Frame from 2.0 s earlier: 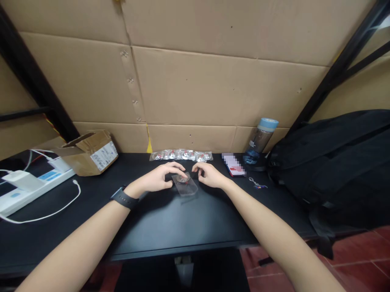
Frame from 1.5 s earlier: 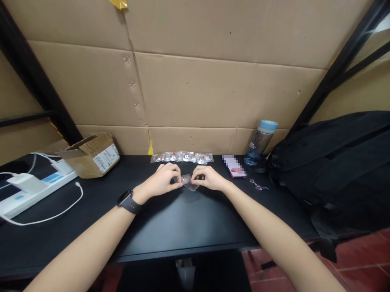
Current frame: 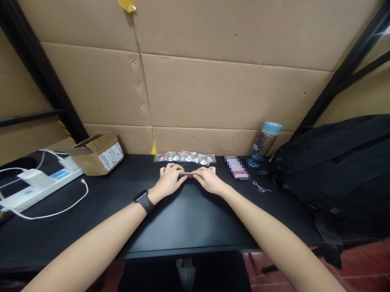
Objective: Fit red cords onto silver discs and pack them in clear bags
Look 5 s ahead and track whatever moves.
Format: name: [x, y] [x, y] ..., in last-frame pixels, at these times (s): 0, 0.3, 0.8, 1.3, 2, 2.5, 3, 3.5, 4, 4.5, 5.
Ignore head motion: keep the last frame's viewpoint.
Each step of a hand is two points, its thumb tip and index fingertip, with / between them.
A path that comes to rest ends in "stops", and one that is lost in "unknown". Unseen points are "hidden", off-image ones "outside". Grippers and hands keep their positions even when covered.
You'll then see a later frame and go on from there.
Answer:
clear plastic bag: [190, 174] [189, 175] [166, 167] [167, 167] [164, 165] [164, 165] [165, 165] [178, 173] [181, 170] [141, 165] [130, 170]
left hand: [187, 177]/[187, 177] [185, 175]/[183, 177] [164, 166]/[161, 171] [170, 173]/[172, 171] [186, 189]/[190, 178] [184, 189]/[189, 178] [164, 170]/[170, 163] [176, 172]/[179, 169] [178, 160]/[180, 160] [133, 153]/[133, 149] [169, 180]/[174, 168]
right hand: [194, 175]/[189, 176] [196, 172]/[197, 174] [202, 173]/[200, 171] [200, 175]/[198, 176] [197, 184]/[196, 173] [197, 185]/[196, 173] [198, 185]/[196, 173] [198, 185]/[196, 174] [198, 185]/[196, 174] [199, 185]/[196, 174] [206, 170]/[202, 160]

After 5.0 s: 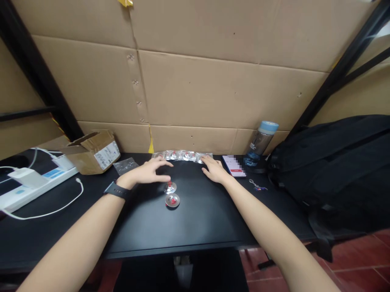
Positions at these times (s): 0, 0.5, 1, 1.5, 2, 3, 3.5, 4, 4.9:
clear plastic bag: [202, 159] [202, 161] [199, 169] [201, 166] [202, 162] [185, 173] [140, 151] [127, 158] [123, 163]
silver disc with red cord: [172, 200] [180, 192] [192, 195] [195, 200] [201, 203] stops
silver disc with red cord: [170, 187] hidden hidden hidden [197, 190] stops
left hand: [167, 178]/[172, 167] [183, 198]/[192, 191] [199, 199]/[206, 192] [193, 198]/[200, 194] [197, 190]/[204, 186] [183, 166]/[183, 166] [143, 157]/[145, 152] [123, 164]/[125, 157] [160, 163]/[165, 154]
right hand: [203, 168]/[200, 158] [205, 167]/[201, 165] [203, 163]/[201, 164] [206, 160]/[203, 161] [211, 153]/[208, 154] [195, 167]/[198, 153] [201, 167]/[202, 152] [202, 169]/[201, 155] [199, 171]/[196, 158]

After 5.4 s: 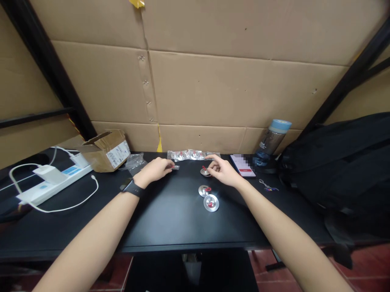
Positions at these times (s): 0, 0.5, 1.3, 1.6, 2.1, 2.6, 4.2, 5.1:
clear plastic bag: [178, 161] [192, 170] [192, 173] [194, 174] [196, 180] [199, 173] hidden [138, 158]
right hand: [209, 171]/[205, 160] [201, 174]/[199, 168] [206, 175]/[204, 176] [206, 175]/[203, 175] [199, 174]/[199, 173] [203, 168]/[202, 170] [207, 169]/[204, 162] [206, 171]/[203, 168]

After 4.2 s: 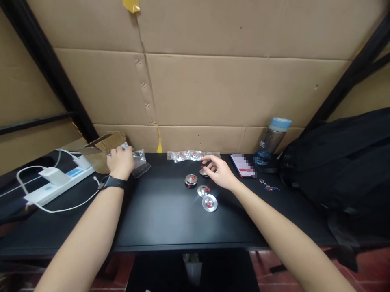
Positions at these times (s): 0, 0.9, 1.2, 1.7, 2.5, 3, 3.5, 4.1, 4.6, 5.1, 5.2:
clear plastic bag: [180, 157] [180, 161] [192, 170] [196, 173] [137, 158] [137, 159] [137, 159] [134, 161] stops
clear plastic bag: [172, 156] [172, 156] [172, 156] [172, 156] [172, 156] [172, 156] [172, 156] [174, 156] [175, 157] [185, 161] [193, 165]
silver disc pair with red cord: hidden hidden [191, 172] [197, 176] [203, 180] stops
right hand: [205, 169]/[202, 162] [204, 171]/[201, 168] [201, 172]/[199, 168] [203, 167]/[201, 168] [204, 168]/[202, 162] [204, 170]/[201, 166] [204, 171]/[201, 167] [204, 172]/[201, 170] [204, 172]/[201, 171] [204, 171]/[202, 168] [203, 171]/[201, 164]

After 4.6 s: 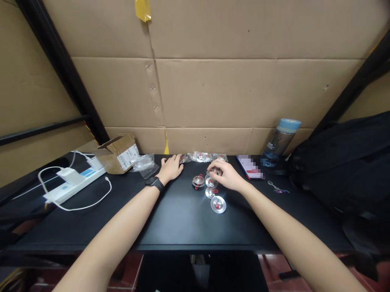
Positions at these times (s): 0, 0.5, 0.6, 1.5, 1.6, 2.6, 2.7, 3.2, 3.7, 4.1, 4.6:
clear plastic bag: [182, 158] [193, 162] [202, 166] [207, 173] [207, 172] [206, 167] [205, 166] [147, 138] [146, 152] [145, 165] [145, 165]
clear plastic bag: [197, 157] [197, 157] [197, 157] [197, 157] [197, 157] [197, 157] [197, 157] [197, 157] [197, 157] [197, 157] [189, 160]
silver disc pair with red cord: hidden hidden hidden [205, 177] [206, 177] [209, 184] stops
left hand: [182, 164]/[182, 157] [187, 159]/[189, 158] [194, 163]/[197, 161] [202, 168]/[202, 168] [202, 169]/[203, 165] [199, 166]/[198, 158] [198, 165]/[197, 158] [142, 145]/[137, 145] unknown
right hand: [212, 174]/[208, 172] [212, 172]/[210, 169] [211, 173]/[209, 165] [210, 172]/[210, 174] [211, 169]/[210, 172] [212, 167]/[211, 164] [211, 169]/[210, 163] [213, 167]/[212, 161] [214, 167]/[213, 165] [217, 169]/[214, 163] [218, 168]/[215, 165]

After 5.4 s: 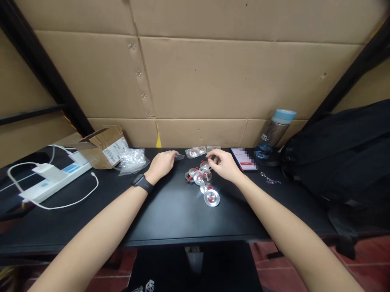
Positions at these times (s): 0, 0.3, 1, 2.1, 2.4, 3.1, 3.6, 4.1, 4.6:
clear plastic bag: [178, 157] [190, 154] [195, 161] [193, 156] [194, 158] [188, 161] [136, 156] [132, 159] [132, 159]
left hand: [175, 156]/[179, 155] [181, 152]/[185, 152] [190, 159]/[195, 156] [191, 158]/[191, 147] [189, 156]/[189, 151] [180, 149]/[184, 148] [132, 147]/[131, 143] [169, 154]/[175, 149] [188, 166]/[192, 161]
right hand: [210, 161]/[207, 160] [206, 161]/[204, 157] [203, 165]/[203, 158] [202, 162]/[203, 163] [203, 163]/[204, 165] [202, 166]/[202, 167] [203, 167]/[202, 168] [206, 164]/[204, 163] [205, 164]/[203, 163]

